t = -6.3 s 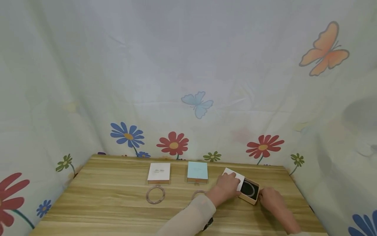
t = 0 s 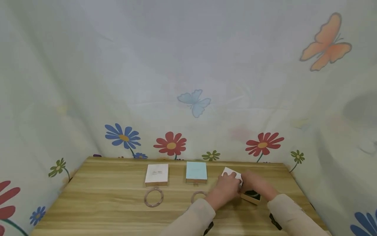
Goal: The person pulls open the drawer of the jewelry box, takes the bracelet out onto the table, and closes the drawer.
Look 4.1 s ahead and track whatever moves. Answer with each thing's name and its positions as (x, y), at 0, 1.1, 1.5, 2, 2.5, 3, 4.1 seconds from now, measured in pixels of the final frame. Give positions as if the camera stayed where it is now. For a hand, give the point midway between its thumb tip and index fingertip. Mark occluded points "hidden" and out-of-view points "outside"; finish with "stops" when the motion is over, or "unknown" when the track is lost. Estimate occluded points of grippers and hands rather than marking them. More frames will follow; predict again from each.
pale purple bangle bracelet: (251, 193) (243, 198) (237, 202) (234, 204) stops
left hand: (234, 188) (234, 184) (224, 177) (227, 179) stops
right hand: (237, 188) (241, 198) (233, 204) (229, 205) (225, 203) stops

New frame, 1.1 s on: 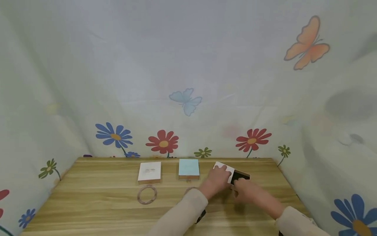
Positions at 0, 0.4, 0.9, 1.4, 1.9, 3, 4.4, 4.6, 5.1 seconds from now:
pale purple bangle bracelet: (234, 192) (229, 196) (226, 198) (223, 198) (222, 198) (223, 199) (226, 200) stops
left hand: (225, 179) (216, 173) (219, 174) stops
right hand: (232, 192) (224, 198) (220, 199) (217, 197) (215, 195) (215, 197) (246, 177) (247, 180) (246, 185)

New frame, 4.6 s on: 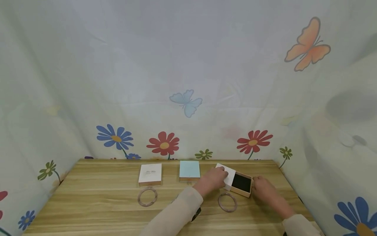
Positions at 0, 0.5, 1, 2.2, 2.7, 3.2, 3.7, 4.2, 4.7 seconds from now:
right hand: (248, 182) (248, 187) (247, 187) (243, 186) (244, 186) (242, 185) (243, 186) (242, 185) (239, 184)

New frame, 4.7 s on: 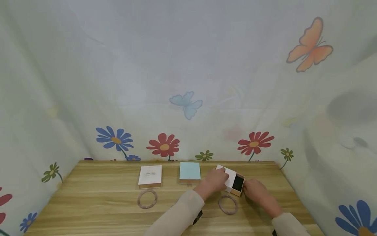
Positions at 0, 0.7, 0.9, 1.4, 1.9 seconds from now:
right hand: (240, 186) (229, 180) stops

